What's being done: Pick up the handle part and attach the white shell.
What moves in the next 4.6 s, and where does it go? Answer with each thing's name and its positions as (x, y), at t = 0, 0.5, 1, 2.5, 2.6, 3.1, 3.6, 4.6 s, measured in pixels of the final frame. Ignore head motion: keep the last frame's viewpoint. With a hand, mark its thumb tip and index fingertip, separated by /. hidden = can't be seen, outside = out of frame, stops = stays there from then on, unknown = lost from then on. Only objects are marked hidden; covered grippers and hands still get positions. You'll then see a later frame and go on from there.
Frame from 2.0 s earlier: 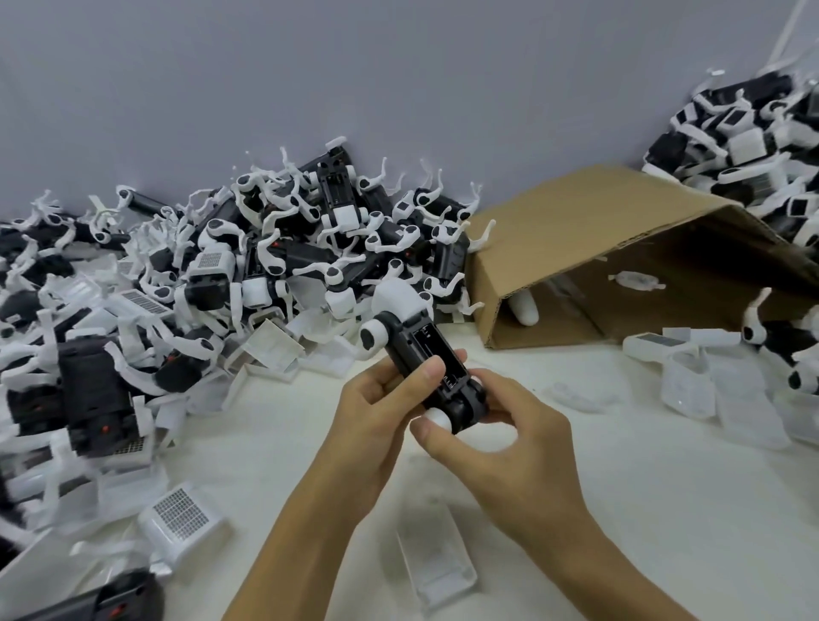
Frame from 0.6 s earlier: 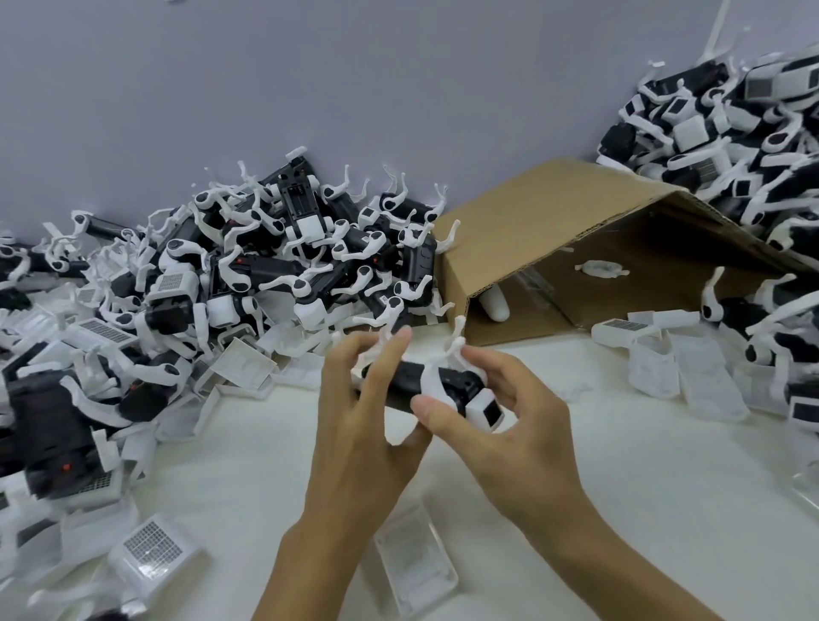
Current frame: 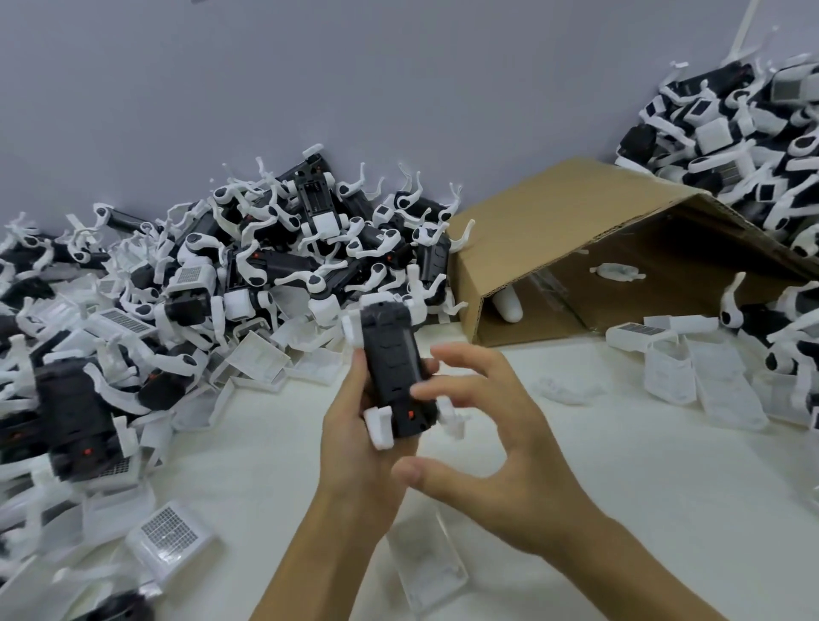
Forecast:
black and white robot-dog handle part: (394, 368) (402, 371) (395, 370) (395, 369) (395, 369) (376, 357) (342, 365) (420, 381)
white shell with grid panel: (426, 561) (426, 561) (426, 561) (426, 561) (426, 561) (426, 561) (440, 515) (458, 374)
left hand: (364, 345)/(424, 346) (373, 349)/(437, 355) (368, 346)/(433, 354) (367, 349)/(426, 355) (366, 349)/(427, 355) (367, 354)/(399, 345) (344, 363)/(358, 358) (401, 362)/(438, 381)
right hand: (395, 464)/(409, 399) (406, 446)/(422, 420) (403, 447)/(414, 422) (404, 445)/(409, 416) (404, 445)/(411, 425) (406, 425)/(434, 389) (436, 487)/(438, 474) (451, 389)/(471, 357)

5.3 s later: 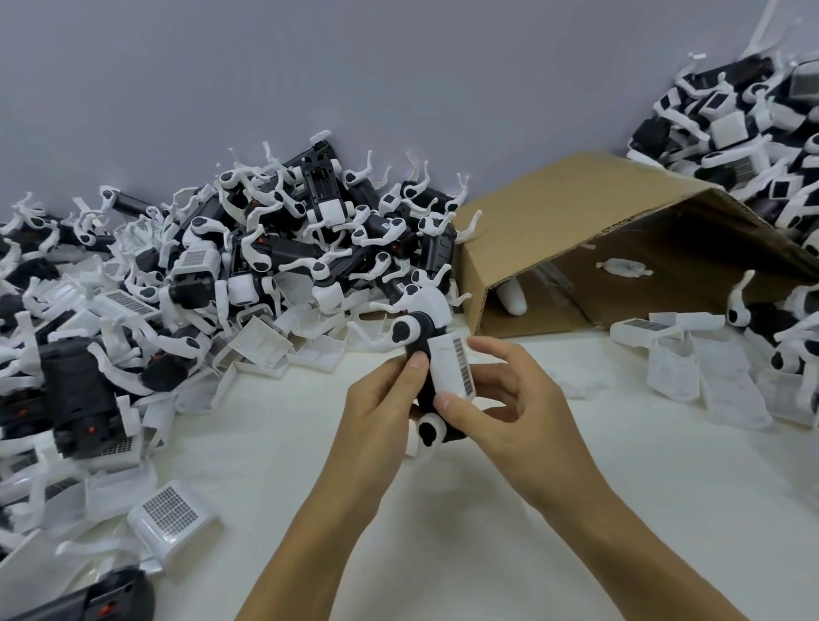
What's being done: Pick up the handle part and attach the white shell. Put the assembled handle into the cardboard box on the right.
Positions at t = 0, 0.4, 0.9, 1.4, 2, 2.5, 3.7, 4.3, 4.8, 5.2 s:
black and white robot-dog handle part: (429, 369) (419, 363) (439, 371) (426, 362) (459, 374) (461, 380) (451, 376) (569, 292) outside hidden
white shell with grid panel: (452, 368) (489, 349) (458, 363) (441, 364) (469, 387) (470, 390) (446, 383) (573, 313) hidden hidden
left hand: (417, 356)/(453, 359) (405, 348)/(437, 371) (429, 348)/(456, 371) (442, 352)/(454, 352) (455, 356)/(468, 342) (452, 354)/(465, 364) (432, 346)/(459, 347) (301, 363)/(288, 348) (328, 362)/(311, 365) (339, 364)/(342, 370)
right hand: (437, 393)/(463, 333) (468, 375)/(494, 308) (452, 379)/(471, 330) (430, 401)/(432, 342) (483, 353)/(463, 371) (500, 349)/(450, 363) (462, 368)/(441, 352) (578, 335)/(574, 283) outside (454, 270)/(431, 242)

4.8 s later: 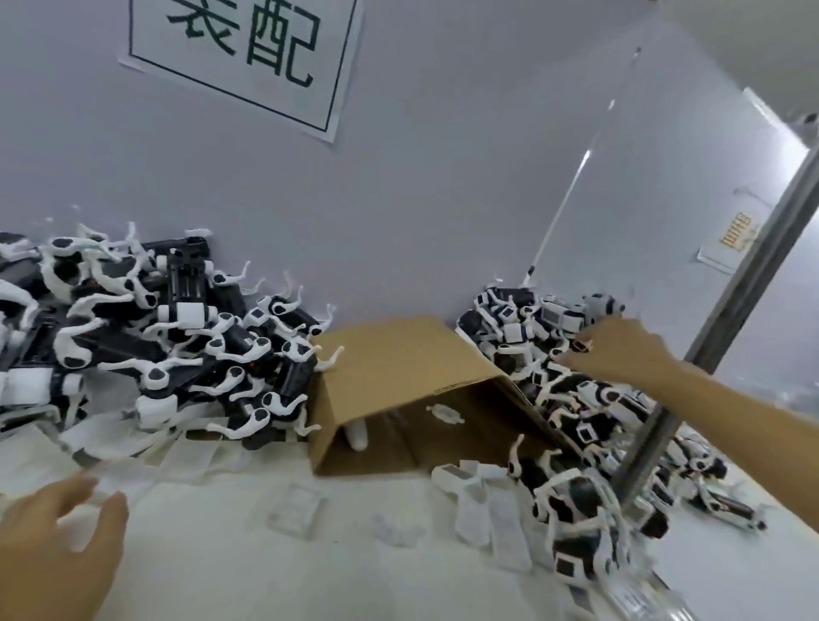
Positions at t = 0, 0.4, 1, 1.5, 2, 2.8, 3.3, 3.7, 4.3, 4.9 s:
black and white robot-dog handle part: (293, 380) (297, 386) (250, 427) (240, 523) (243, 503) (251, 502) (265, 528) (271, 530) (230, 484) (240, 502)
left hand: (126, 496)/(92, 494) (146, 502)/(150, 511) (149, 455)/(219, 476) (222, 524)/(169, 439) (250, 504)/(263, 502) (259, 496)/(279, 499) (216, 574)/(267, 492) (240, 568)/(266, 485) (220, 482)/(217, 463) (221, 494)/(272, 490)
right hand: (553, 355)/(585, 351) (311, 404)/(294, 370) (317, 429)/(311, 408) (285, 533)/(296, 483) (201, 601)/(292, 476) (230, 586)/(278, 524) (214, 603)/(294, 483) (232, 575)/(294, 495) (322, 500)/(304, 503) (222, 605)/(243, 574)

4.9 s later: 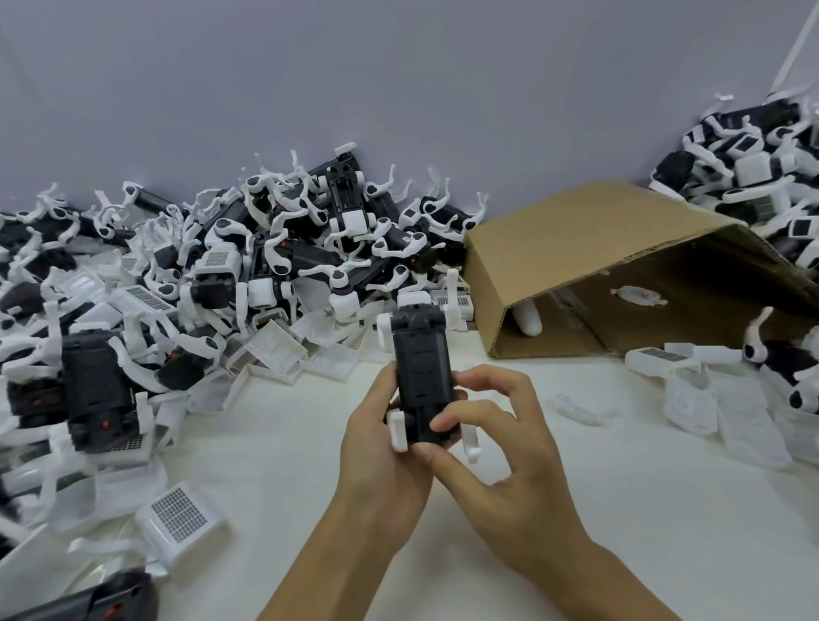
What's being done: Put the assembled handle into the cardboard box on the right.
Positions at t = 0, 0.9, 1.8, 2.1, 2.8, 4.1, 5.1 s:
black and white robot-dog handle part: (424, 374) (422, 373) (400, 368) (415, 373) (369, 367) (446, 383) (465, 396)
white shell with grid panel: (475, 384) (475, 384) (475, 384) (475, 384) (461, 409) (462, 402) (466, 405)
left hand: (405, 363)/(450, 363) (403, 365)/(446, 368) (429, 359)/(426, 353) (419, 354)/(434, 354) (357, 349)/(375, 353) (470, 416)/(476, 367) (459, 377)/(476, 361)
right hand: (422, 448)/(435, 424) (423, 446)/(433, 416) (473, 391)/(509, 346) (403, 462)/(438, 373) (440, 436)/(440, 407) (459, 404)/(476, 360) (492, 383)/(457, 382)

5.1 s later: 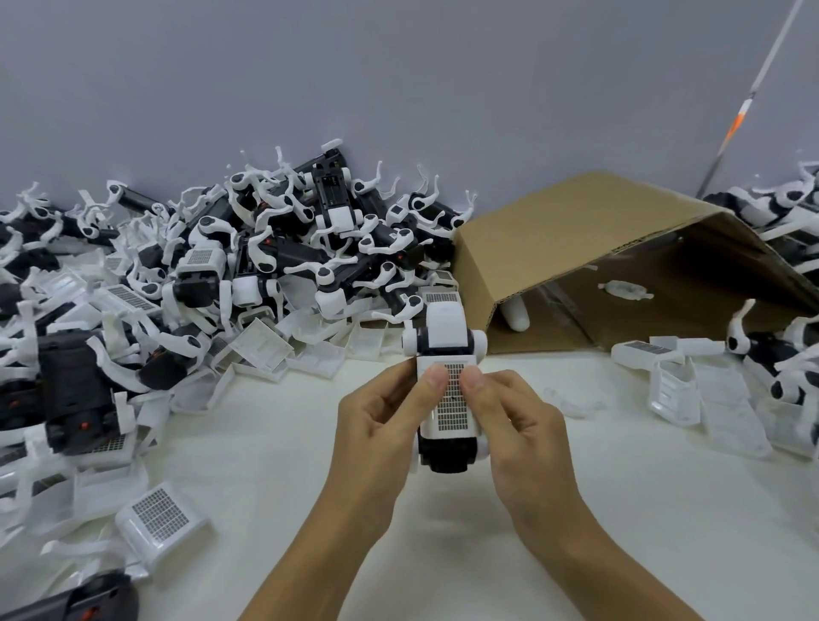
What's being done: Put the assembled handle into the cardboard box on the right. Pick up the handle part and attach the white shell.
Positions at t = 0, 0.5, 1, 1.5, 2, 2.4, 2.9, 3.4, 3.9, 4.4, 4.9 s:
black and white robot-dog handle part: (447, 391) (454, 383) (445, 393) (446, 387) (487, 308) (701, 134) hidden hidden hidden hidden hidden
white shell with grid panel: (449, 399) (459, 390) (449, 401) (452, 400) (489, 323) hidden hidden hidden hidden hidden hidden
black and white robot-dog handle part: hidden hidden hidden hidden hidden hidden (405, 238) (398, 230) (385, 353) (420, 365) (418, 363)
left hand: (441, 372)/(459, 356) (481, 410)/(469, 362) (449, 368)/(459, 357) (450, 379)/(455, 358) (367, 356)/(405, 375) (364, 356)/(402, 372) (362, 348)/(398, 371) (337, 337)/(391, 362) (402, 360)/(421, 362) (420, 358)/(447, 364) (453, 387)/(448, 375)
right hand: (473, 377)/(439, 376) (484, 373)/(447, 382) (461, 380)/(437, 375) (463, 383)/(447, 353) (492, 343)/(493, 314) (667, 163)/(687, 144) (389, 260)/(394, 206) (422, 279)/(409, 245) (410, 444)/(411, 382) (409, 430)/(429, 393) (407, 456)/(440, 347)

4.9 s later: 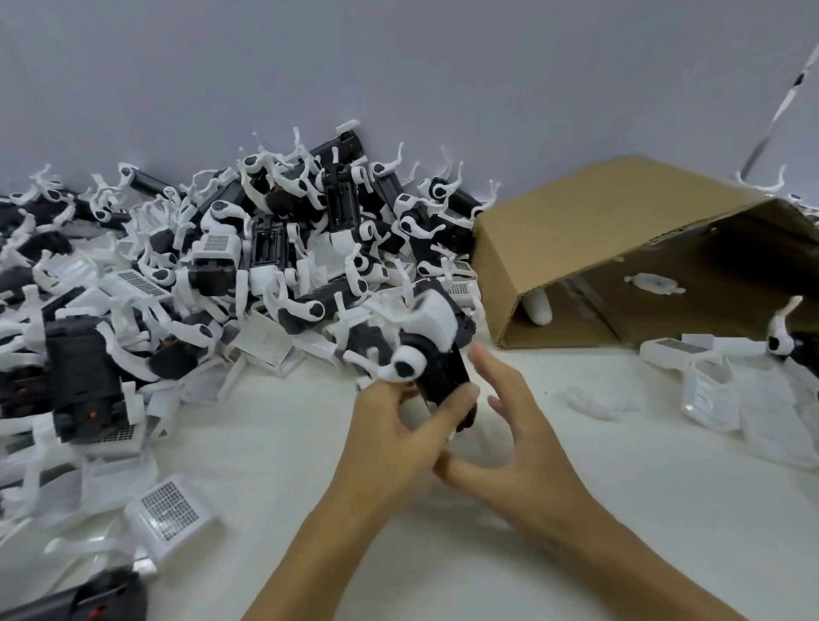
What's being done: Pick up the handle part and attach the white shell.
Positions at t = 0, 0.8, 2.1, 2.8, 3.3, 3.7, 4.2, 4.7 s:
black and white robot-dog handle part: (439, 359) (472, 405) (469, 377) (449, 364) (442, 362) (446, 366) (436, 359) (409, 361)
left hand: (477, 385)/(470, 372) (408, 419)/(451, 353) (447, 362)/(467, 341) (441, 358)/(465, 344) (433, 355)/(453, 343) (431, 355)/(456, 347) (407, 357)/(454, 340) (438, 360)/(401, 344)
right hand: (425, 456)/(461, 341) (434, 452)/(471, 362) (414, 502)/(504, 376) (442, 448)/(458, 413) (439, 448)/(448, 418) (439, 449)/(454, 420) (438, 444)/(450, 415) (529, 390)/(499, 374)

